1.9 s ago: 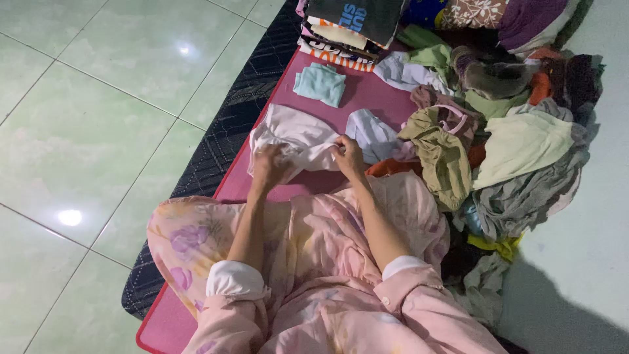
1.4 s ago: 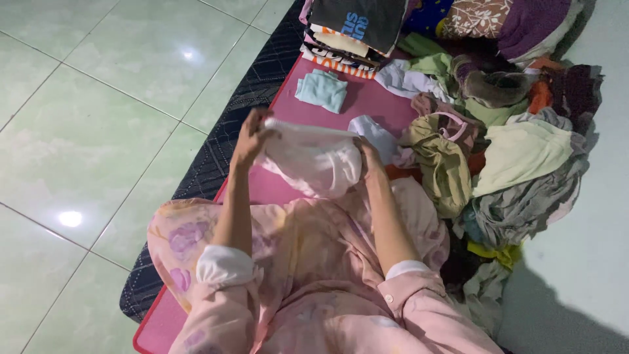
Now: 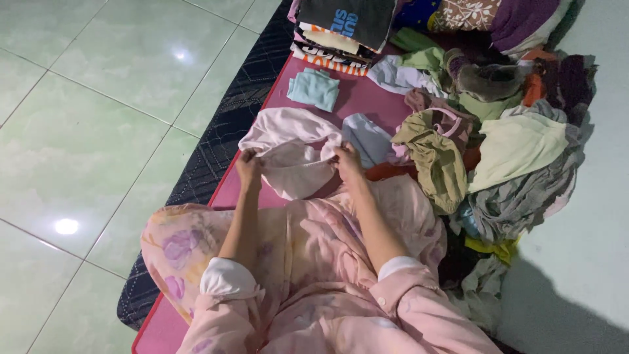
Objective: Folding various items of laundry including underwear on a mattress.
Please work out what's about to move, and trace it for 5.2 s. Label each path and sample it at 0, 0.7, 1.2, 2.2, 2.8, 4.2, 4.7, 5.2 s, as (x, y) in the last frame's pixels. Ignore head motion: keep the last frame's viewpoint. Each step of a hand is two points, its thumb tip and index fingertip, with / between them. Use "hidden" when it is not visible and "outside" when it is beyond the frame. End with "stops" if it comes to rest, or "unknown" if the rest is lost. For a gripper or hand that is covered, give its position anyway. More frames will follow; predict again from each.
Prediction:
white underwear: (292, 152) (297, 167) (303, 170) (301, 166) (295, 152) (284, 144) (283, 145) (286, 154)
left hand: (258, 159)/(260, 148) (275, 160)/(280, 167) (279, 163)/(300, 160) (248, 144)/(238, 152) (257, 139)/(245, 136) (278, 166)/(288, 165) (280, 174)/(284, 169) (278, 211)/(269, 207)
right hand: (332, 146)/(332, 146) (329, 149)/(301, 152) (321, 149)/(312, 151) (340, 154)/(341, 144) (332, 140)/(343, 133) (305, 165)/(301, 163) (299, 168)/(290, 166) (301, 193)/(309, 192)

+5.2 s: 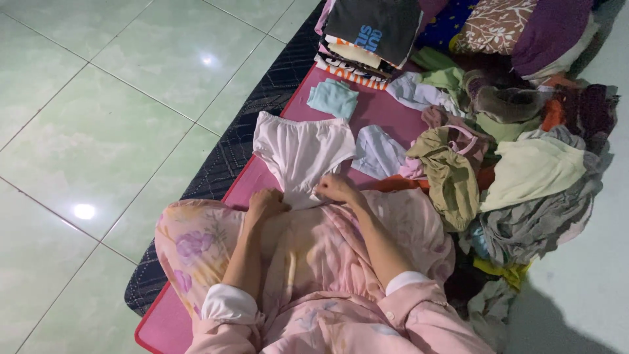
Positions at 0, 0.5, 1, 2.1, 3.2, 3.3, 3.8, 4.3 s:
white underwear: (303, 152) (303, 150) (301, 150) (296, 157) (294, 163) (300, 162) (315, 157) (314, 173)
left hand: (290, 207)/(282, 203) (303, 205)/(298, 191) (282, 168)/(270, 159) (317, 190)/(324, 169) (280, 166)/(270, 164) (289, 165)/(280, 158) (329, 194)/(328, 168) (294, 163)/(303, 158)
right hand: (314, 192)/(322, 192) (323, 201)/(312, 194) (317, 164)/(322, 147) (339, 159)/(353, 145) (308, 185)/(300, 175) (306, 182)/(304, 170) (336, 156)/(335, 151) (348, 144)/(323, 147)

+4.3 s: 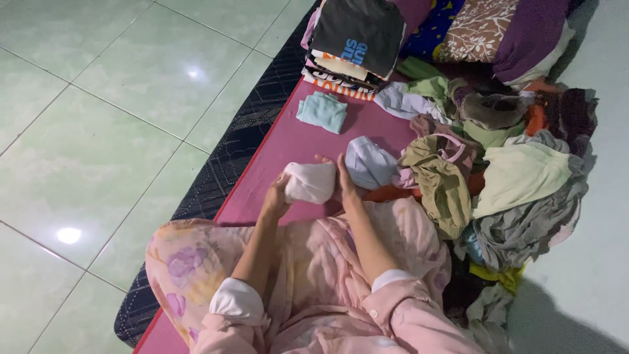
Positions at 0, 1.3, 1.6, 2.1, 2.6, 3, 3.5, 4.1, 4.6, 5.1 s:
white underwear: (310, 183) (324, 107) (326, 106) (336, 103) stops
olive khaki underwear: (440, 185) (440, 185) (440, 185) (440, 185) (445, 167) (433, 152) (328, 171) (314, 174) (304, 159) (296, 152)
left hand: (289, 174)/(298, 169) (291, 176)/(290, 169) (291, 174)/(289, 169) (292, 178)/(292, 172) (348, 198)/(350, 194) (361, 183)/(356, 168) (309, 158)/(309, 140) (258, 160)/(262, 157) (279, 169)/(275, 159) (286, 182)/(282, 166)
right hand: (342, 153)/(318, 156) (337, 108)/(350, 90) (318, 124)/(323, 107) (405, 145)/(419, 132) (442, 159)/(462, 154) (425, 141)/(434, 129) (341, 174)/(342, 167) (348, 156)/(354, 154) (338, 163)/(339, 157) (322, 165)/(319, 163)

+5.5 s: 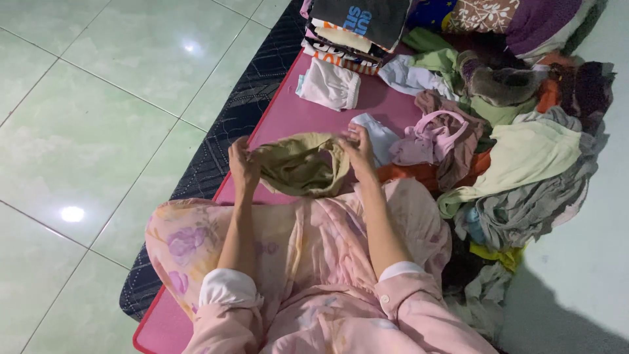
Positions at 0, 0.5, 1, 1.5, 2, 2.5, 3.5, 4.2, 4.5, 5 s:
olive khaki underwear: (301, 164) (295, 165) (292, 173) (314, 148) (295, 143) (298, 131) (289, 160) stops
left hand: (258, 152)/(246, 140) (263, 163)/(262, 154) (297, 160)/(290, 139) (274, 127)/(270, 124) (226, 101)/(228, 101) (217, 98)/(215, 95) (300, 180)/(302, 172) (272, 152)/(272, 148) (298, 167)/(301, 152) (310, 186)/(316, 165)
right hand: (339, 140)/(349, 124) (307, 179)/(307, 171) (305, 203)/(301, 193) (350, 139)/(355, 134) (359, 138)/(356, 133) (368, 122)/(373, 116) (317, 131)/(320, 122) (313, 165)/(308, 163) (319, 157)/(319, 147) (335, 159)/(348, 144)

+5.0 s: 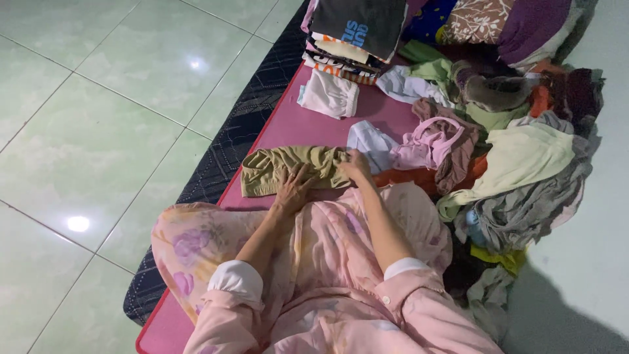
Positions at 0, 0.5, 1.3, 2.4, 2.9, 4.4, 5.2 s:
olive khaki underwear: (295, 169) (288, 170) (305, 167) (353, 95) (333, 91) stops
pink undergarment with straps: (428, 145) (428, 145) (428, 145) (428, 145) (428, 145) (321, 167) (312, 177)
left hand: (313, 194)/(319, 173) (277, 173)/(276, 168) (316, 182)/(318, 170) (312, 186)/(304, 161) (316, 188)/(309, 161) (291, 168)/(289, 166) (297, 183)/(292, 187)
right hand: (337, 167)/(350, 152) (307, 160)/(305, 145) (327, 161)/(326, 156) (354, 107)/(361, 105) (320, 113)/(321, 90) (350, 160)/(347, 158) (323, 161)/(324, 159)

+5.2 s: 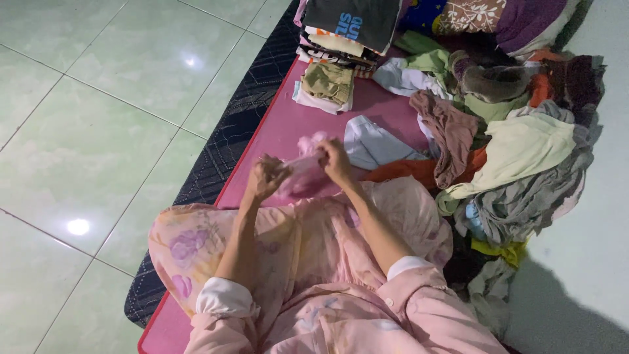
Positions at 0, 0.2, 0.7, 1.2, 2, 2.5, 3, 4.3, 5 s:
pink undergarment with straps: (305, 167) (301, 140) (294, 148) (306, 156) (292, 155) (295, 169) (292, 172) (296, 179) (295, 156)
left hand: (290, 174)/(286, 178) (289, 167)/(280, 167) (290, 183)/(289, 179) (279, 180)/(270, 180) (310, 174)/(309, 169) (278, 165)/(275, 164) (285, 192)/(288, 184) (272, 166)/(284, 163) (249, 134)/(247, 126)
right hand: (317, 151)/(318, 150) (326, 150)/(324, 143) (323, 153)/(331, 140) (356, 137)/(355, 135) (327, 149)/(325, 150) (327, 157)/(322, 157) (322, 161)/(319, 158) (329, 166)/(322, 160) (344, 146)/(356, 152)

